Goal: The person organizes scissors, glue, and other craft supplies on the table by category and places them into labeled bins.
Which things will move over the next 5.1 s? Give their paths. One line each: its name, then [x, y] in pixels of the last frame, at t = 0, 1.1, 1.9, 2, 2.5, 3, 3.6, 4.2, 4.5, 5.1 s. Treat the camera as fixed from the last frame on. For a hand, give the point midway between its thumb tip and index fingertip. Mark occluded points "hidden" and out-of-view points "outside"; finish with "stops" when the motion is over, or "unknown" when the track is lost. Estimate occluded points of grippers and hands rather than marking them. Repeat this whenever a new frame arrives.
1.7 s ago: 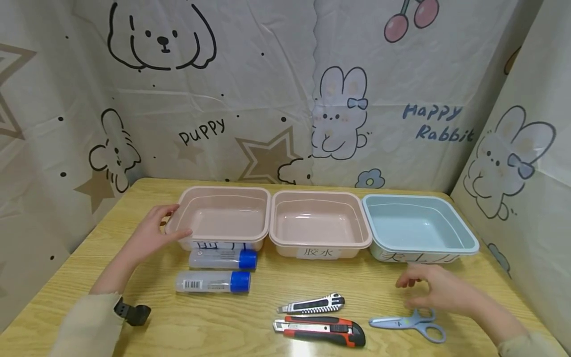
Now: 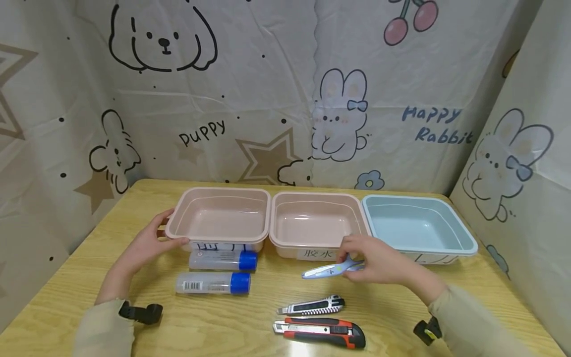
light blue scissors: [335, 269] [248, 221] [230, 224] [230, 235] stops
clear glue bottle with blue cap: [213, 284] [213, 284] [213, 284] [213, 284] [213, 284] [213, 284] [213, 284] [218, 283] [224, 284] [259, 253]
left hand: [183, 221] [183, 222] [183, 222] [182, 221] [183, 222] [194, 230] [225, 263] [228, 279] [233, 278] [265, 250]
right hand: [339, 267] [254, 221] [237, 218] [238, 216] [293, 205] [338, 212] [380, 231] [428, 233] [444, 236] [455, 238]

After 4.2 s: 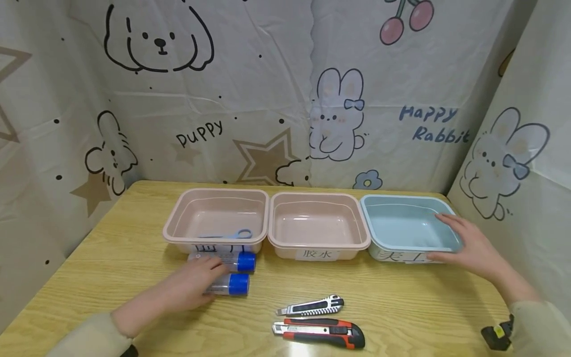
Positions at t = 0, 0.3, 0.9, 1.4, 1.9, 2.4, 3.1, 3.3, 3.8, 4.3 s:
clear glue bottle with blue cap: [216, 285] [222, 285] [257, 255] [295, 230] [317, 231] [311, 241] stops
clear glue bottle with blue cap: [225, 262] [225, 262] [225, 262] [225, 262] [225, 262] [225, 262] [225, 262] [224, 262] [225, 267] [230, 273]
left hand: [226, 281] [231, 280] [263, 252] [298, 227] [318, 228] [316, 229] [262, 249] [244, 259] [229, 264] [230, 266]
right hand: [426, 232] [442, 235] [453, 237] stops

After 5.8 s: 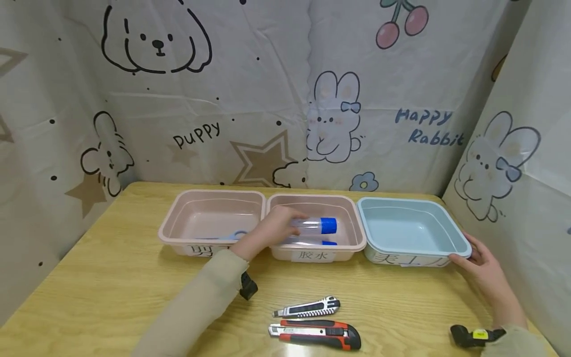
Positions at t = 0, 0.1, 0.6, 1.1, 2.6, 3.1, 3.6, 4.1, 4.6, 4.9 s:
large red and black utility knife: [315, 332] [315, 332] [315, 332] [315, 332] [366, 266] [393, 240] [413, 224] [413, 235] [409, 249] [409, 249]
left hand: [304, 224] [303, 226] [307, 226] [307, 310] [343, 264] [367, 240] [390, 231] [395, 236] [388, 241] [365, 254]

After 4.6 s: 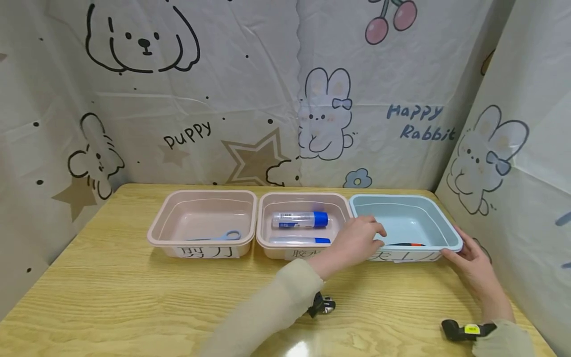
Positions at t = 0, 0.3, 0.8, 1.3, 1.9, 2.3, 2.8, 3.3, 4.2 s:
small black and white utility knife: [312, 305] [312, 305] [312, 305] [305, 305] [324, 286] [348, 265] [381, 244] [405, 223] [388, 233]
left hand: [381, 238] [357, 251] [315, 294] [293, 304] [309, 281] [331, 261] [359, 245] [385, 229] [376, 227]

